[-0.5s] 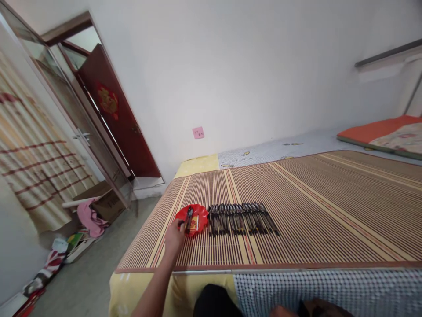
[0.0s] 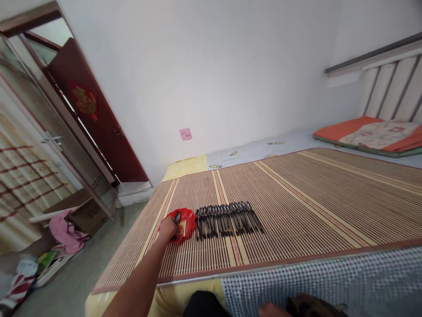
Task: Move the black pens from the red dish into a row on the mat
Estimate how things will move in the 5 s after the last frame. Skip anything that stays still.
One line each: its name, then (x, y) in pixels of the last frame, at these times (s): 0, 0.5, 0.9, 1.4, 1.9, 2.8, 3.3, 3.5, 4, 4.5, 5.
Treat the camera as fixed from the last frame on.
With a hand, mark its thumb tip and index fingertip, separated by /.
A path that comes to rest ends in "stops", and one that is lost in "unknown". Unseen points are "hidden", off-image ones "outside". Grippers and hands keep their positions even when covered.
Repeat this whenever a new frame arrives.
black pen: (176, 221) (194, 248) (233, 302) (251, 313) (250, 314) outside outside outside outside (254, 306) (251, 310)
left hand: (178, 219)/(176, 222) (194, 248)/(195, 241) (234, 299)/(236, 310) (252, 316)/outside outside/(249, 316) (248, 315)/outside (249, 316)/outside outside outside outside outside

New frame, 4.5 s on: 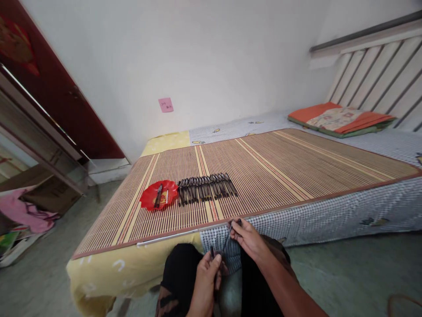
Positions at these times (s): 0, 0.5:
right hand: (232, 222)/(232, 223) (226, 226)/(226, 229)

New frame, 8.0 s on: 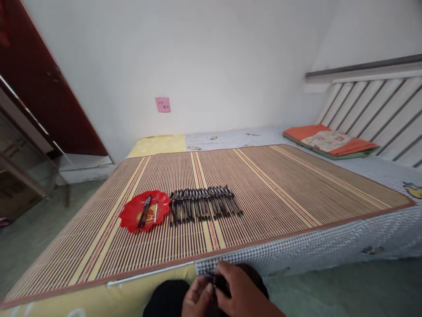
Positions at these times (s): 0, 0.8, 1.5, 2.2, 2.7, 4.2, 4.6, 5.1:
black pen: (215, 283) (217, 296) (218, 296) (215, 296) (215, 287) (239, 199) stops
right hand: (220, 289)/(218, 285) (232, 296)/(228, 307) unknown

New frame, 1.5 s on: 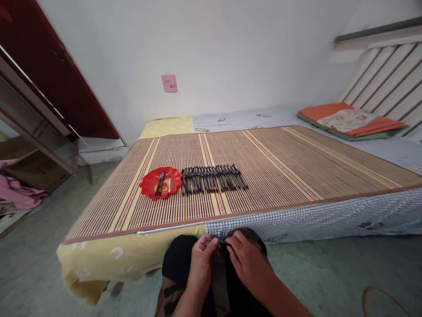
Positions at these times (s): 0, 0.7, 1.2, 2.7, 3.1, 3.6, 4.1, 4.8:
black pen: (223, 243) (221, 242) (221, 237) (244, 176) stops

